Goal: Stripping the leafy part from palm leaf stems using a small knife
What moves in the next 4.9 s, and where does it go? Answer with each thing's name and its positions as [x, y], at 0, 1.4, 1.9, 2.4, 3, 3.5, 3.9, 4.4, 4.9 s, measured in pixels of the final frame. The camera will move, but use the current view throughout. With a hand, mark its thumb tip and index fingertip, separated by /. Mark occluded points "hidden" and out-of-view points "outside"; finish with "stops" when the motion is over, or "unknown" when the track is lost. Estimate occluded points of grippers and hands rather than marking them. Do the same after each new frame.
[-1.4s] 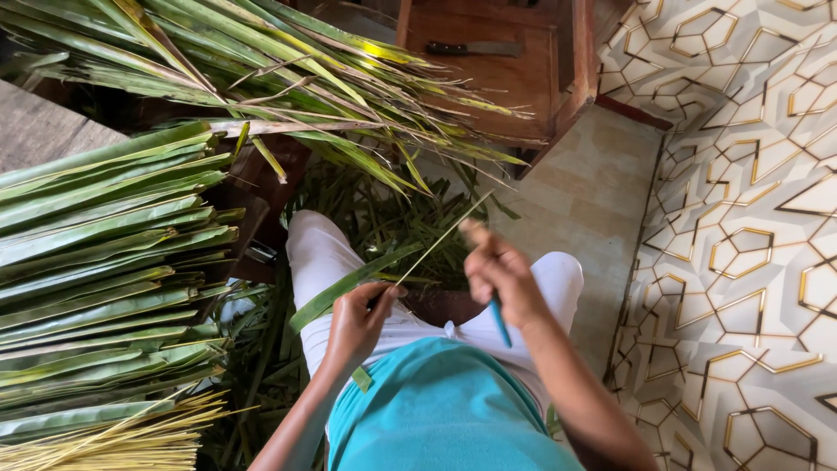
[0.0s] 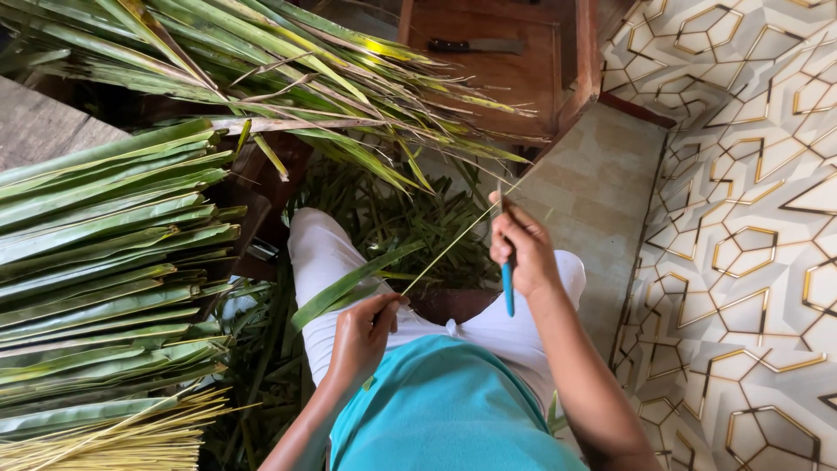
small blue-handled knife: [505, 253] [473, 285] [457, 300] [487, 281] [498, 273] [502, 262] [466, 294] [451, 305] [506, 254]
thin palm leaf stem with leafy end: [377, 317] [391, 307] [413, 286] [401, 289] [396, 293] [393, 294] [414, 280] [436, 255] [419, 277]
left hand: [396, 305]/[407, 298] [413, 289]/[424, 275] [416, 286]/[424, 272] [399, 298]/[407, 284] [397, 301]/[403, 287] [391, 303]/[400, 290] [411, 295]/[414, 279] [419, 281]/[424, 268] [400, 304]/[406, 291]
right hand: [500, 220]/[494, 198] [460, 257]/[451, 237] [441, 281]/[431, 257] [473, 244]/[464, 221] [484, 236]/[471, 210] [495, 221]/[483, 201] [451, 261]/[440, 241] [430, 279]/[425, 258] [500, 218]/[491, 198]

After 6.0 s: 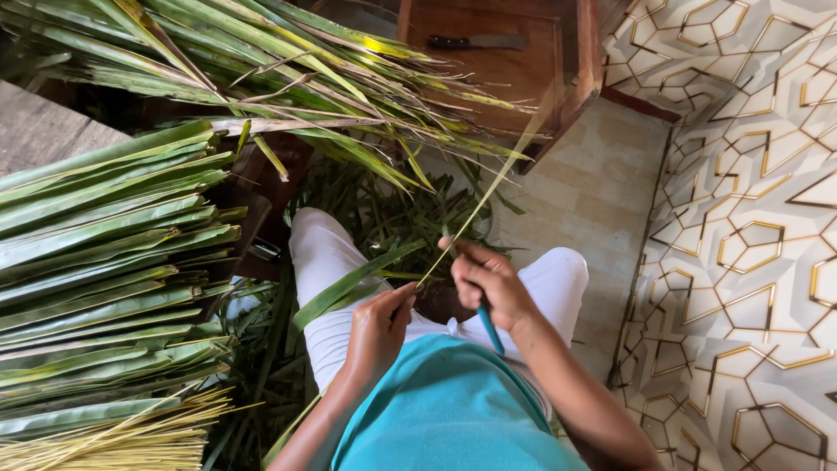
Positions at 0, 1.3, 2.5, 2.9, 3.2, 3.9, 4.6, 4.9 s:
small blue-handled knife: [473, 294] [470, 303] [461, 311] [468, 297] [453, 305] [464, 296] [504, 258] [456, 309]
thin palm leaf stem with leafy end: [426, 275] [424, 270] [436, 259] [440, 251] [441, 244] [440, 247] [436, 260] [444, 242]
left hand: [412, 298]/[419, 283] [403, 299]/[410, 287] [416, 294]/[420, 279] [409, 295]/[412, 283] [416, 285]/[423, 274] [411, 293]/[417, 285] [401, 302]/[410, 315] [412, 288]/[421, 301]
right hand: [458, 263]/[449, 240] [449, 274]/[435, 249] [442, 284]/[429, 259] [449, 272]/[438, 245] [433, 282]/[426, 259] [442, 273]/[433, 250] [491, 222]/[482, 198] [434, 294]/[422, 270]

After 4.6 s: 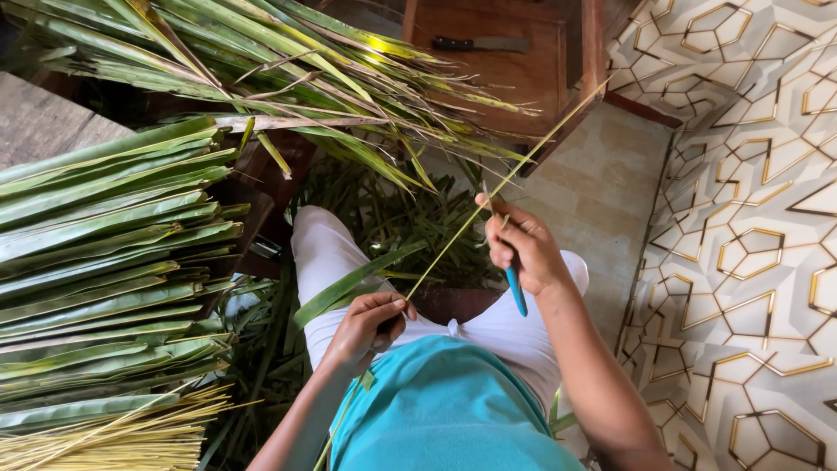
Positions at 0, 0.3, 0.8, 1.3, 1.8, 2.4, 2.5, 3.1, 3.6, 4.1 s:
small blue-handled knife: [506, 258] [457, 308] [468, 301] [505, 262] [495, 272] [485, 277] [466, 299] [499, 254] [458, 307] [479, 288]
thin palm leaf stem with leafy end: [438, 259] [446, 241] [448, 238] [444, 256] [443, 253] [455, 236] [457, 224] [452, 242] [474, 209] [458, 212]
left hand: [403, 300]/[411, 313] [414, 286]/[423, 299] [415, 293]/[422, 288] [402, 310]/[412, 305] [404, 306]/[411, 299] [404, 305]/[411, 294] [409, 297]/[416, 286] [401, 312]/[412, 304] [414, 291]/[427, 291] [408, 300]/[421, 301]
right hand: [494, 222]/[486, 198] [436, 293]/[425, 268] [443, 279]/[433, 252] [493, 224]/[481, 200] [482, 232]/[470, 211] [470, 241]/[458, 218] [446, 270]/[435, 247] [490, 215]/[481, 196] [436, 284]/[431, 275] [456, 259]/[456, 260]

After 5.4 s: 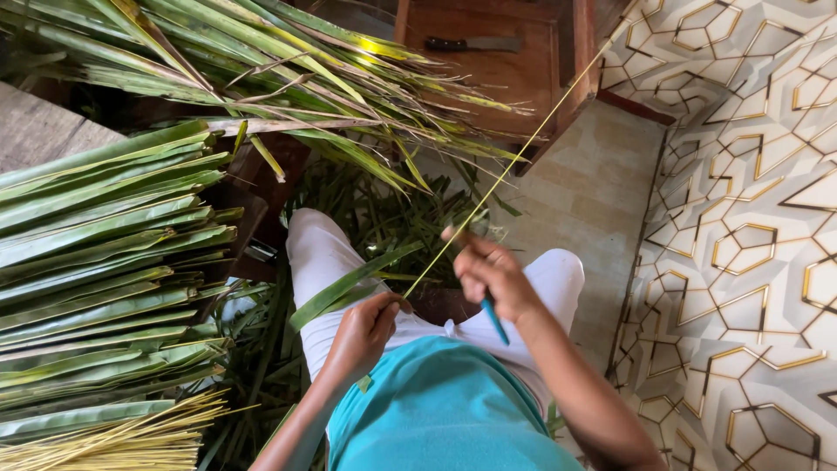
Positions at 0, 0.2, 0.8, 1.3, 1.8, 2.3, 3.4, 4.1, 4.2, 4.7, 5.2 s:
small blue-handled knife: [480, 288] [463, 304] [469, 299] [472, 296] [457, 305] [464, 299] [463, 301] [478, 283] [459, 306] [473, 281] [455, 306]
thin palm leaf stem with leafy end: [463, 226] [466, 220] [463, 222] [466, 220] [483, 193] [477, 193] [461, 177] [479, 185] [487, 163] [491, 173] [504, 161]
left hand: [399, 306]/[408, 306] [404, 298]/[413, 294] [397, 302]/[406, 292] [395, 310]/[403, 297] [409, 296]/[418, 288] [414, 302]/[422, 300] [411, 290]/[416, 311] [420, 297]/[425, 313] [422, 291]/[426, 294] [415, 299]/[415, 294] [418, 294]/[416, 292]
right hand: [461, 255]/[449, 236] [444, 275]/[435, 254] [450, 270]/[436, 247] [451, 262]/[436, 253] [441, 282]/[429, 255] [444, 276]/[434, 251] [442, 281]/[435, 257] [454, 248]/[448, 258] [438, 282]/[432, 268] [453, 240]/[450, 252] [432, 280]/[428, 274]

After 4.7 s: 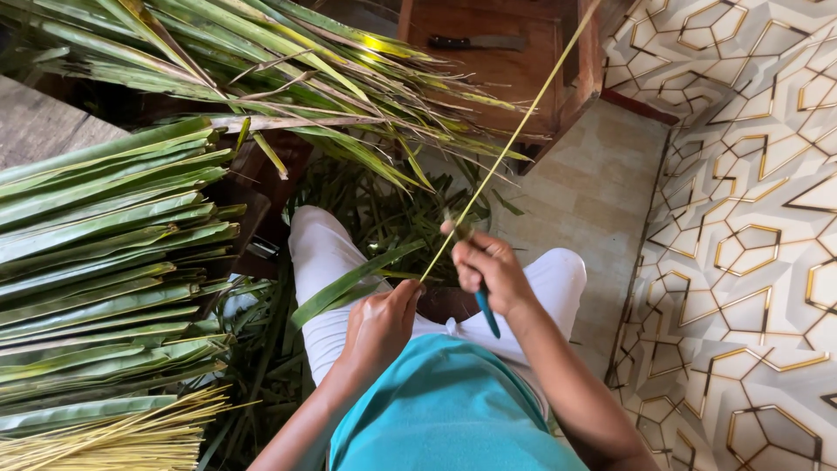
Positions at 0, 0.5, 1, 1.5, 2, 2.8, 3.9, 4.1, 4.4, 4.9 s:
small blue-handled knife: [475, 280] [456, 305] [507, 258] [506, 262] [462, 299] [459, 300] [465, 299] [490, 273] [459, 306] [492, 273]
thin palm leaf stem with leafy end: [493, 171] [507, 160] [500, 192] [503, 192] [503, 153] [528, 142] [526, 150] [528, 158] [537, 147] [515, 167]
left hand: [417, 297]/[416, 293] [419, 292]/[417, 290] [402, 314]/[402, 309] [397, 312]/[396, 310] [419, 305]/[419, 301] [417, 293]/[420, 301] [409, 298]/[422, 274] [398, 314]/[410, 286] [409, 302]/[418, 273] [392, 318]/[404, 307]
right hand: [455, 239]/[452, 250] [434, 278]/[429, 272] [497, 217]/[484, 197] [496, 223]/[484, 203] [444, 273]/[434, 251] [442, 278]/[435, 263] [445, 268]/[437, 255] [476, 240]/[464, 218] [440, 282]/[423, 258] [477, 243]/[464, 217]

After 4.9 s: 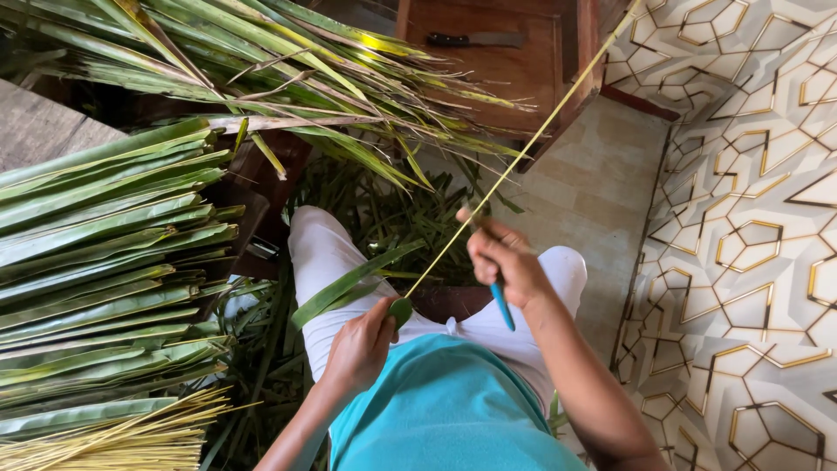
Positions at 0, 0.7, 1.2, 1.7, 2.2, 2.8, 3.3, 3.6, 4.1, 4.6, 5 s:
small blue-handled knife: [490, 272] [501, 262] [496, 268] [480, 283] [489, 275] [482, 290] [467, 311] [473, 308] [495, 295] [478, 295] [482, 281]
thin palm leaf stem with leafy end: [513, 165] [518, 167] [520, 167] [513, 158] [512, 167] [363, 120] [242, 327] [257, 351] [322, 368] [345, 404] [347, 411]
left hand: [391, 318]/[402, 307] [403, 316]/[399, 333] [387, 313]/[387, 311] [392, 311]/[392, 326] [386, 315]/[383, 329] [395, 280]/[399, 261] [432, 250]/[424, 246] [433, 274]/[425, 253] [430, 275]/[435, 266] [432, 280]/[442, 275] [416, 294]/[427, 287]
right hand: [476, 242]/[463, 216] [489, 227]/[477, 206] [481, 235]/[466, 216] [459, 245]/[455, 252] [472, 243]/[459, 224] [471, 250]/[459, 234] [456, 279]/[457, 259] [463, 276]/[457, 258] [486, 263]/[479, 241] [460, 275]/[461, 240] [458, 263]/[473, 207]

